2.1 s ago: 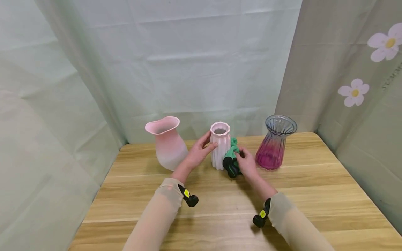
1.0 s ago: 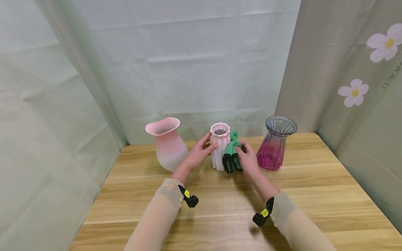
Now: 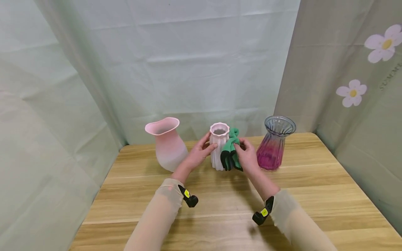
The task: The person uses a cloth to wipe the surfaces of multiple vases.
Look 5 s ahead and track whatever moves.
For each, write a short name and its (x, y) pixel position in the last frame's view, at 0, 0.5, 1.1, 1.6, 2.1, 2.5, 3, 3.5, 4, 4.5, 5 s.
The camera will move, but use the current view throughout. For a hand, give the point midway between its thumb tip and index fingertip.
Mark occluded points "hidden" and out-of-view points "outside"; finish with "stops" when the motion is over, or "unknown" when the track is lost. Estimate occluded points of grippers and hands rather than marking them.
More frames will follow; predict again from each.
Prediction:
green and black glove used as a cloth: (231, 150) (230, 160) (230, 154) (228, 144) (238, 143) (244, 144) (244, 145) (243, 146) (243, 146) (239, 143) (229, 142)
right hand: (227, 143) (227, 155) (228, 146) (227, 135) (238, 135) (244, 137) (245, 138) (243, 139) (243, 139) (237, 136) (224, 131)

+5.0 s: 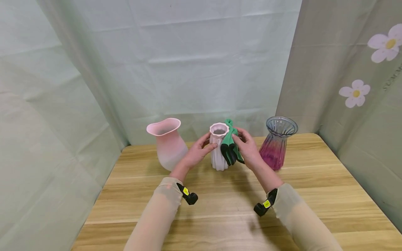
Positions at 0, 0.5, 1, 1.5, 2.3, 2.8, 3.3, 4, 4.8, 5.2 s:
green and black glove used as a cloth: (230, 143) (230, 144) (232, 159) (232, 159) (230, 143) (231, 146) (231, 160) (230, 152) (234, 143) (244, 144)
right hand: (226, 132) (225, 134) (227, 150) (228, 152) (228, 135) (227, 138) (227, 153) (228, 144) (232, 135) (243, 136)

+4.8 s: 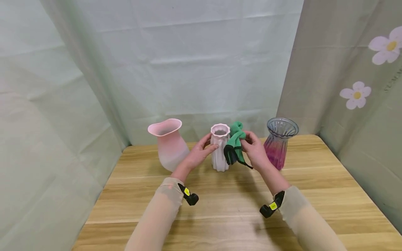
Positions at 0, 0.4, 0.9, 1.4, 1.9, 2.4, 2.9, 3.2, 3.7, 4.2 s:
green and black glove used as a cloth: (235, 144) (244, 145) (245, 146) (245, 146) (241, 146) (229, 143) (231, 144) (231, 148) (232, 157) (231, 154)
right hand: (233, 136) (244, 137) (245, 139) (244, 139) (239, 139) (226, 134) (226, 136) (227, 140) (227, 150) (228, 146)

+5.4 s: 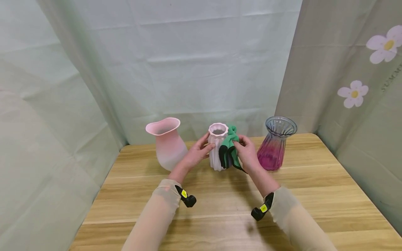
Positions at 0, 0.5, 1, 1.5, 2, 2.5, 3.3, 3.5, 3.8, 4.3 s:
green and black glove used as a cloth: (229, 148) (230, 159) (229, 152) (228, 144) (239, 143) (243, 144) stops
right hand: (226, 140) (226, 152) (227, 145) (225, 136) (238, 135) (242, 137) stops

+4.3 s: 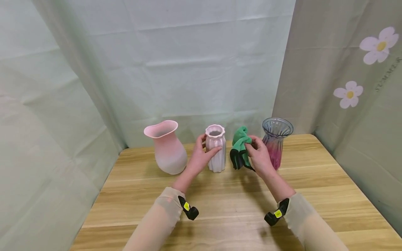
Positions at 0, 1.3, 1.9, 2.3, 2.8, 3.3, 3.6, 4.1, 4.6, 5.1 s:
green and black glove used as a cloth: (240, 148) (228, 144) (229, 157) (228, 155) (228, 144) (227, 144) (228, 149) (228, 159) (229, 158) (228, 149)
right hand: (239, 141) (223, 138) (224, 151) (224, 147) (223, 136) (222, 137) (223, 142) (223, 152) (224, 152) (224, 140)

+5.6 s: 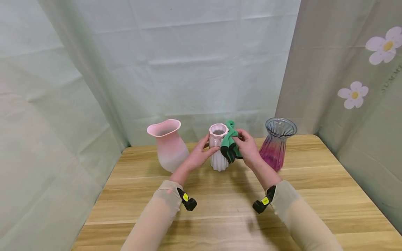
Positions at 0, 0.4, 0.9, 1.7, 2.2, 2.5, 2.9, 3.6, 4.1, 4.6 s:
green and black glove used as a cloth: (230, 142) (234, 140) (243, 141) (243, 143) (242, 143) (242, 144) (242, 143) (229, 141) (229, 143) (230, 149)
right hand: (225, 134) (231, 133) (241, 134) (242, 136) (241, 137) (241, 138) (241, 137) (225, 131) (224, 133) (226, 140)

